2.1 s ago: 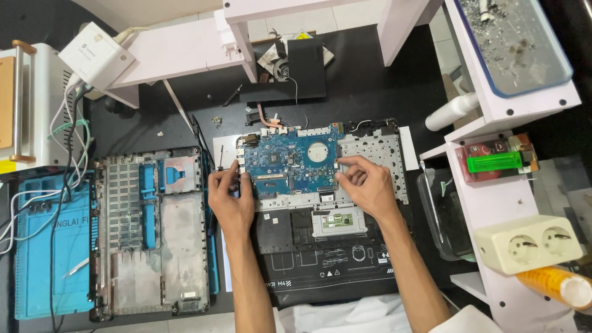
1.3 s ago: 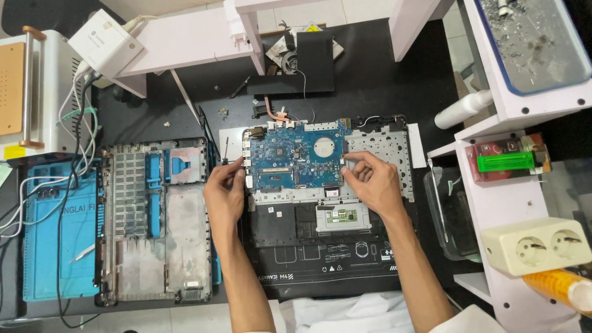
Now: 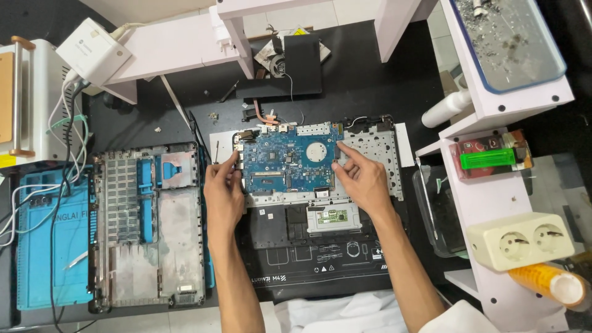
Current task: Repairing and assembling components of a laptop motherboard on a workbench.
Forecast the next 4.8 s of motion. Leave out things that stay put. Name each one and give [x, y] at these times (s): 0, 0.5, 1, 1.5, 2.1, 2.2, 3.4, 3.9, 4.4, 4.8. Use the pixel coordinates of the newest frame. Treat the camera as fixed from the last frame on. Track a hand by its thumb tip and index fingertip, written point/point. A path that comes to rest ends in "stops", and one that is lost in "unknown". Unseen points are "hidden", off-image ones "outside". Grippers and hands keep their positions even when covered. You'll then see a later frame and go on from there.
left hand: [237, 173]/[236, 152] [234, 172]/[233, 155] [245, 163]/[232, 159] [238, 162]/[234, 162] stops

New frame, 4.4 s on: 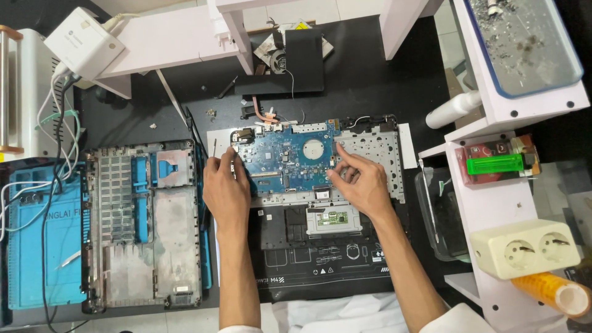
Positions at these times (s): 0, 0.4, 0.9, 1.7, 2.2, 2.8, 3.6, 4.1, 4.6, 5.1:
left hand: [236, 159]/[231, 149] [237, 160]/[233, 149] [287, 181]/[283, 166] [319, 205]/[322, 191] [318, 205]/[319, 193] [318, 204]/[319, 191] [318, 206]/[322, 192] [317, 203]/[318, 193] [318, 204]/[321, 191] [319, 207]/[324, 192]
right hand: [330, 174]/[336, 147] [330, 173]/[336, 146] [330, 174]/[335, 143] [335, 197]/[333, 186] stops

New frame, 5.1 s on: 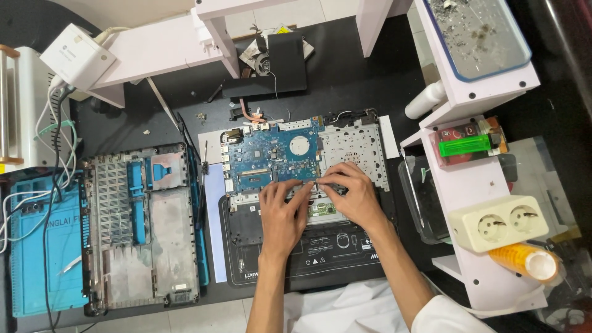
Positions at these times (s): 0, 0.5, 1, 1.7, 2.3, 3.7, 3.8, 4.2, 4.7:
left hand: [306, 197]/[310, 182] [308, 197]/[310, 181] [308, 196]/[310, 183] [303, 194]/[299, 184] [306, 193]/[297, 186] [303, 193]/[299, 184] [302, 193]/[299, 184] [300, 192]/[299, 183] [302, 193]/[299, 176]

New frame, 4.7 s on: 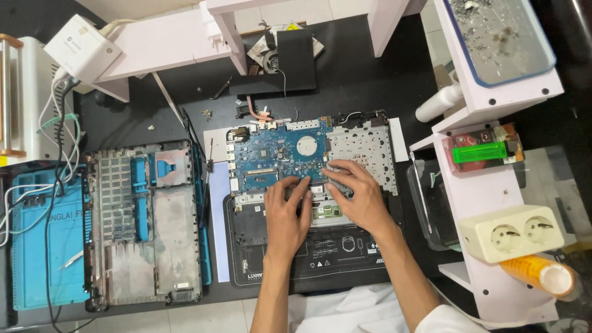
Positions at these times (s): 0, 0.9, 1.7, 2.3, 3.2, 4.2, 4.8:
left hand: [309, 195]/[307, 178] [232, 130]/[233, 126] stops
right hand: [328, 186]/[324, 171] [275, 139]/[270, 128] [249, 138]/[245, 129] stops

